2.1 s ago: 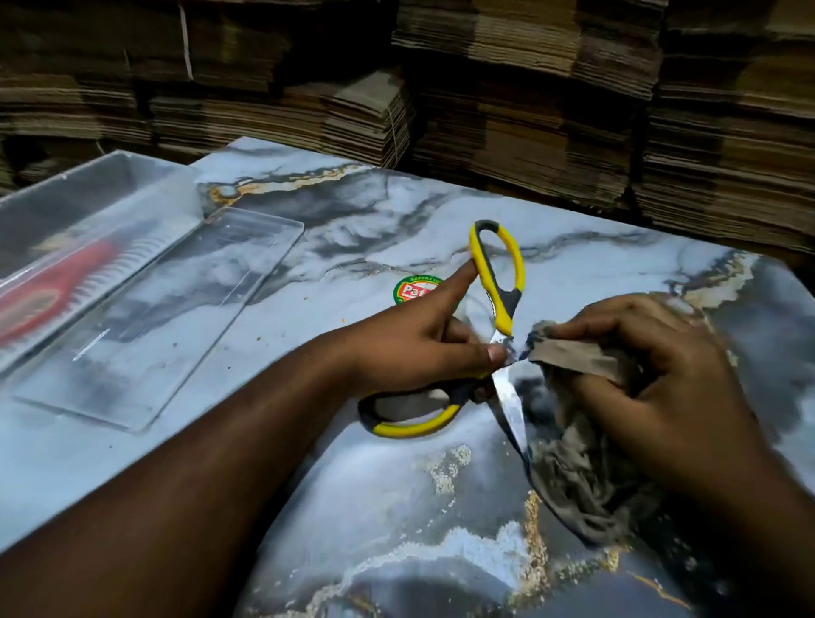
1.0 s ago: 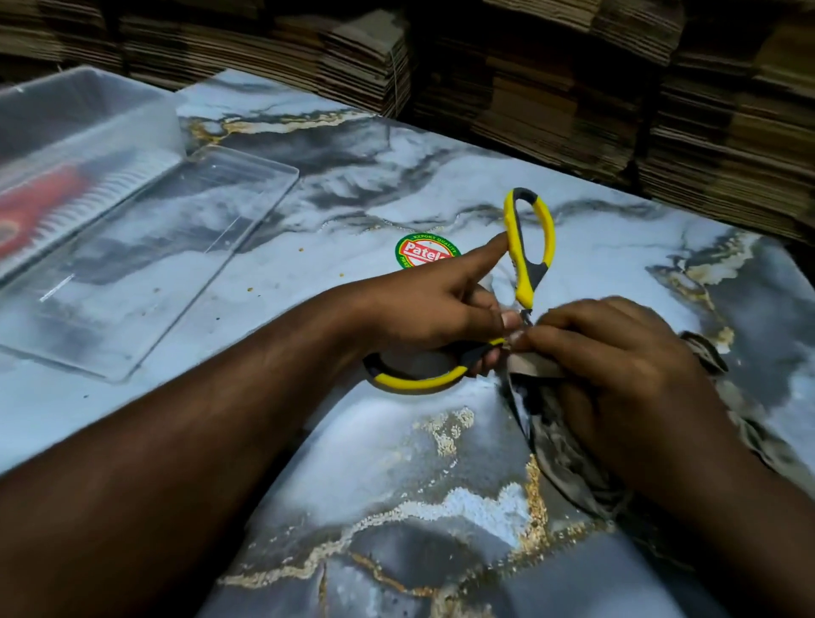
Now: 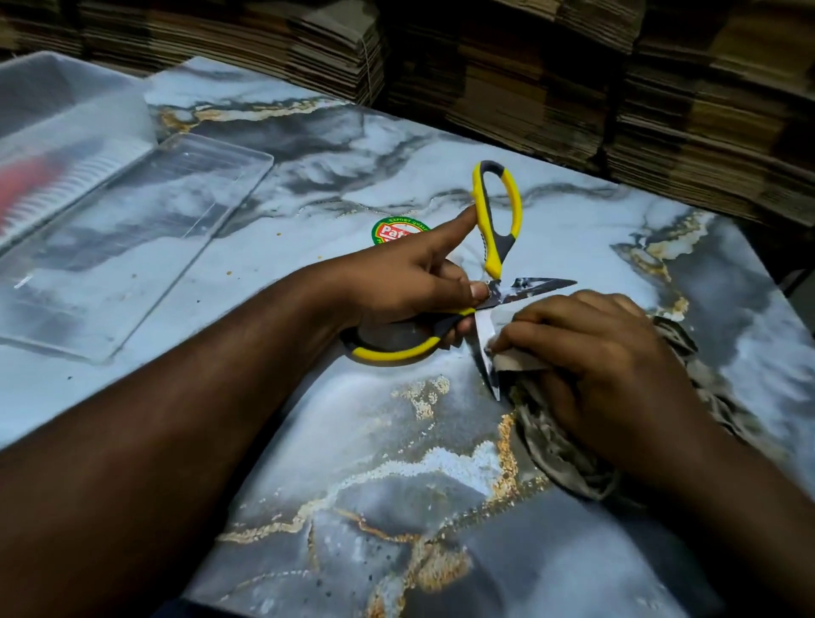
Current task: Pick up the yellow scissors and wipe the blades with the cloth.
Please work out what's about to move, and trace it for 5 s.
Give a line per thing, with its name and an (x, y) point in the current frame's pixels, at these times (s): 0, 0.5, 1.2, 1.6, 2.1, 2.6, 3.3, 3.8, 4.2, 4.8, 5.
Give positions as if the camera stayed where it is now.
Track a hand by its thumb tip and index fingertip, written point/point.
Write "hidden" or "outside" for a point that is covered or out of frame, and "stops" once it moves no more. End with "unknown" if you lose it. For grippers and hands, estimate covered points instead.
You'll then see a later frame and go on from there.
yellow and black scissors: (492, 294) (488, 292) (489, 292) (489, 294) (493, 295) (489, 291) (490, 289) (491, 276) (493, 295) (496, 299) (501, 298)
grey-brown cloth: (560, 440) (541, 427) (578, 422) (546, 440) (553, 443) (535, 437) (531, 428) (536, 457) (548, 463) (555, 442) (556, 446)
right hand: (522, 351)/(504, 331) (513, 329)/(493, 310) (571, 340)/(541, 311) (505, 340)/(487, 320) (519, 351)/(502, 331) (506, 336)/(484, 315) (501, 328)/(483, 300) (512, 351)/(489, 337) (515, 364)/(480, 345) (522, 347)/(503, 321) (533, 347)/(513, 323)

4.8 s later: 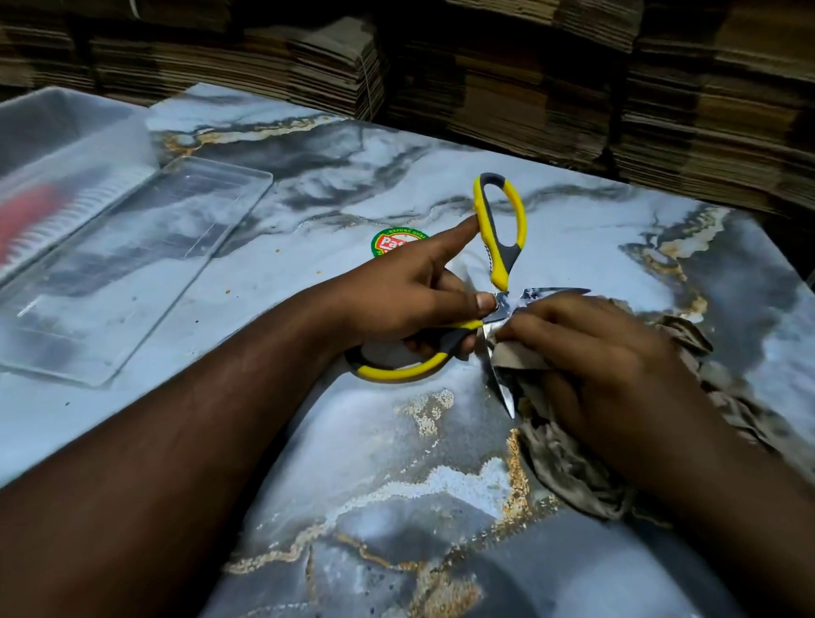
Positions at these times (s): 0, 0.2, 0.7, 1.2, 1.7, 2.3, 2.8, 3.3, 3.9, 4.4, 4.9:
grey-brown cloth: (567, 456) (569, 459) (567, 474) (556, 459) (704, 407) (611, 475) (744, 410) (699, 386) (696, 390) (712, 403) (717, 411)
left hand: (487, 302)/(484, 214) (490, 305)/(490, 216) (488, 307)/(490, 223) (480, 306)/(485, 214) (485, 309)/(496, 224) (490, 307)/(505, 221) (488, 303)/(494, 212) (493, 309)/(497, 219) stops
right hand: (528, 356)/(507, 329) (540, 355)/(517, 331) (542, 369)/(514, 349) (531, 351)/(504, 328) (523, 360)/(493, 332) (586, 361)/(545, 341) (567, 389)/(552, 367) (533, 361)/(504, 341) (531, 370)/(491, 350) (538, 379)/(492, 357) (550, 403)/(499, 380)

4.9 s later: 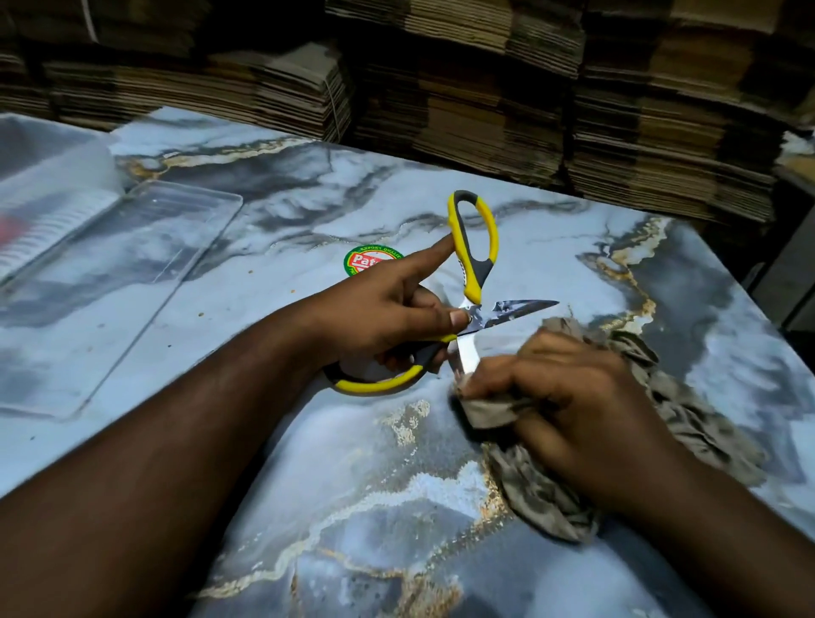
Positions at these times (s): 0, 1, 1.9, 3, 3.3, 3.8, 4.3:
yellow and black scissors: (472, 320) (471, 321) (472, 316) (467, 316) stops
grey-brown cloth: (662, 401) (534, 478) (546, 501) (545, 487) (556, 516) (550, 478) (542, 474)
left hand: (465, 322)/(461, 235) (459, 323)/(462, 247) (458, 320)/(454, 238) (453, 313)/(452, 240) (451, 313)/(448, 239) (451, 309)/(467, 253) (451, 307)/(461, 239)
right hand: (519, 405)/(470, 386) (508, 385)/(472, 361) (533, 428)/(480, 408) (521, 405)/(482, 379) (510, 439)/(483, 419) (550, 400)/(512, 367) (530, 382)/(503, 357)

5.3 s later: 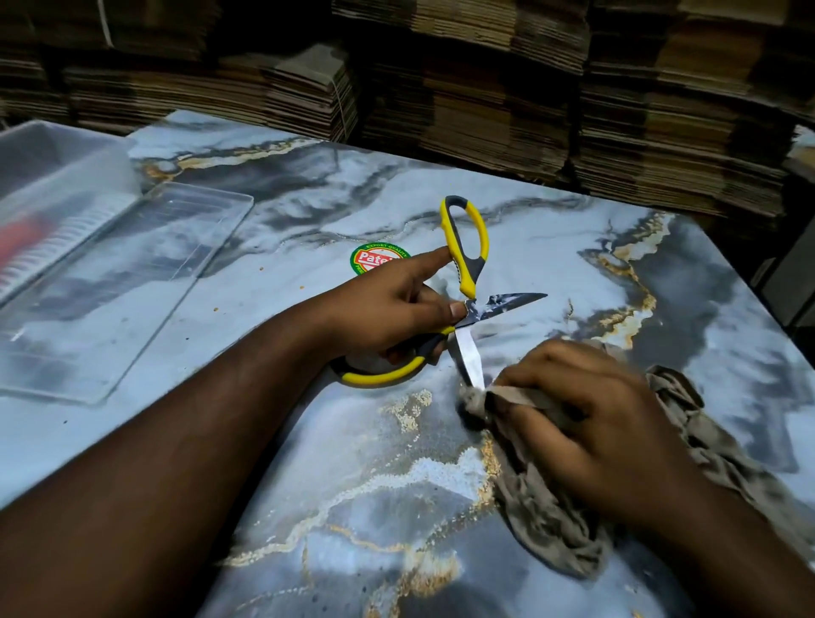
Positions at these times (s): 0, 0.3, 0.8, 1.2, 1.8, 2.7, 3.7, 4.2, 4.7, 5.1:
yellow and black scissors: (469, 313) (467, 314) (468, 315) (466, 313) (508, 328) (505, 320) (502, 321) (501, 326) (513, 323) (504, 326)
grey-brown cloth: (548, 503) (529, 502) (547, 502) (682, 413) (548, 429) (529, 442) (693, 430) (703, 437) (699, 424) (702, 431)
left hand: (457, 306)/(467, 257) (457, 309)/(474, 263) (456, 308)/(460, 254) (464, 315)/(462, 245) (509, 356)/(497, 236) (516, 349)/(502, 242) (516, 358)/(512, 253) (515, 360)/(512, 265) stops
right hand: (509, 391)/(501, 385) (475, 408)/(468, 388) (497, 410)/(492, 402) (504, 420)/(509, 418) (548, 330)/(551, 331) (522, 333)/(525, 340) (533, 344)/(526, 339) (536, 356)/(522, 339) (553, 333)/(544, 324) (536, 345)/(535, 340)

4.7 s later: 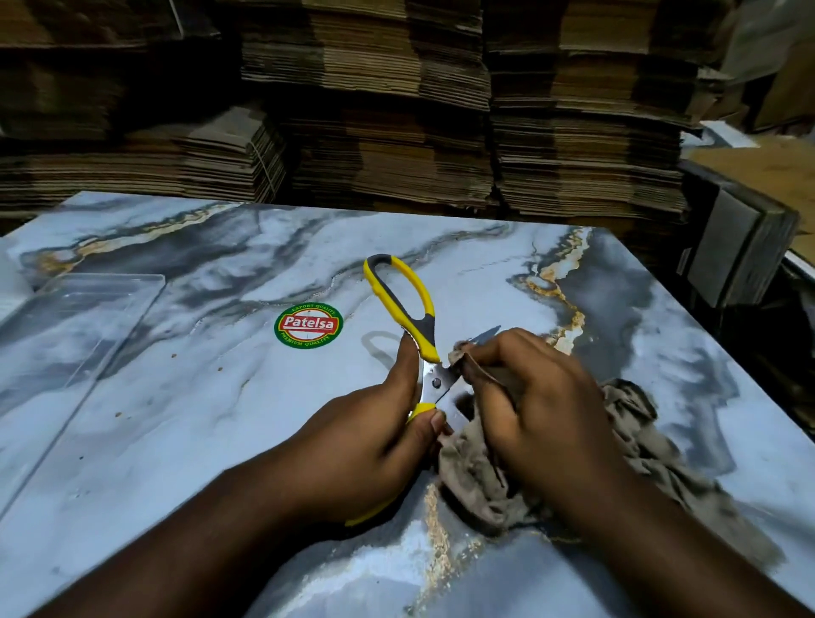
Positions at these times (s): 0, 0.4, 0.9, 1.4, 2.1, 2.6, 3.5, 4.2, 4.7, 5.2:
grey-brown cloth: (630, 452) (633, 461) (508, 458) (627, 427) (624, 445) (634, 451) (638, 446) (638, 443) (635, 443) (644, 444)
left hand: (438, 423)/(427, 316) (440, 421)/(429, 316) (443, 412)/(431, 312) (439, 411)/(437, 314) (438, 394)/(445, 322) (441, 400)/(446, 333) (440, 401)/(447, 339) (441, 407)/(450, 346) (443, 403)/(451, 347) (449, 403)/(451, 347)
right hand: (484, 377)/(472, 371) (468, 394)/(464, 390) (505, 342)/(501, 343) (465, 402)/(452, 379) (454, 401)/(436, 379) (473, 385)/(455, 367) (489, 362)/(480, 349) (482, 378)/(469, 347) (468, 379)/(445, 356) (491, 367)/(467, 347)

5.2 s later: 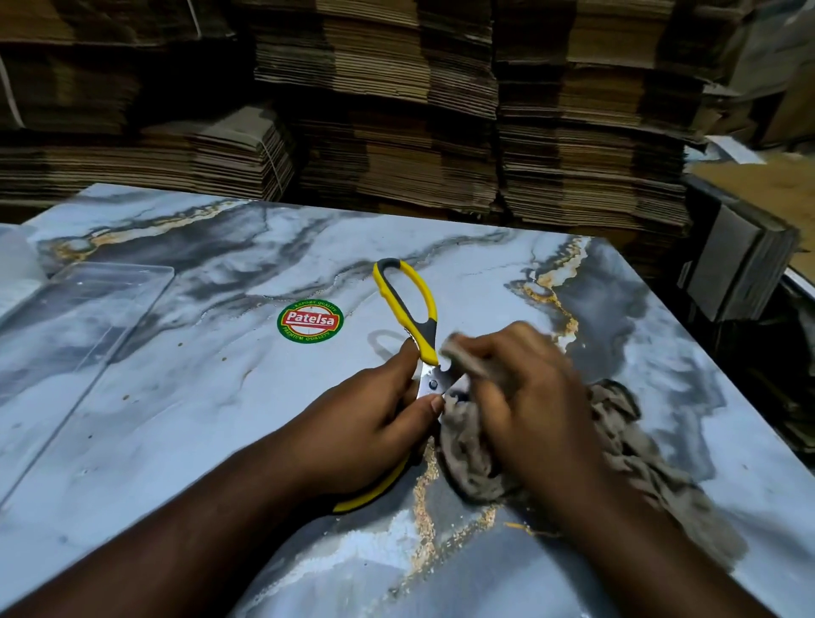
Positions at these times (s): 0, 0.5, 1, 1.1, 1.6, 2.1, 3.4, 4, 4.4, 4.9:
grey-brown cloth: (624, 446) (614, 448) (500, 442) (612, 447) (619, 454) (615, 452) (498, 438) (518, 420) (511, 421) (508, 428)
right hand: (482, 367)/(460, 347) (463, 380)/(448, 360) (493, 344)/(481, 333) (466, 369)/(443, 350) (472, 374)/(463, 354) (467, 367)/(466, 357) (483, 350)/(474, 333) (531, 333)/(525, 327) (527, 335)/(528, 328) (523, 342)/(522, 324)

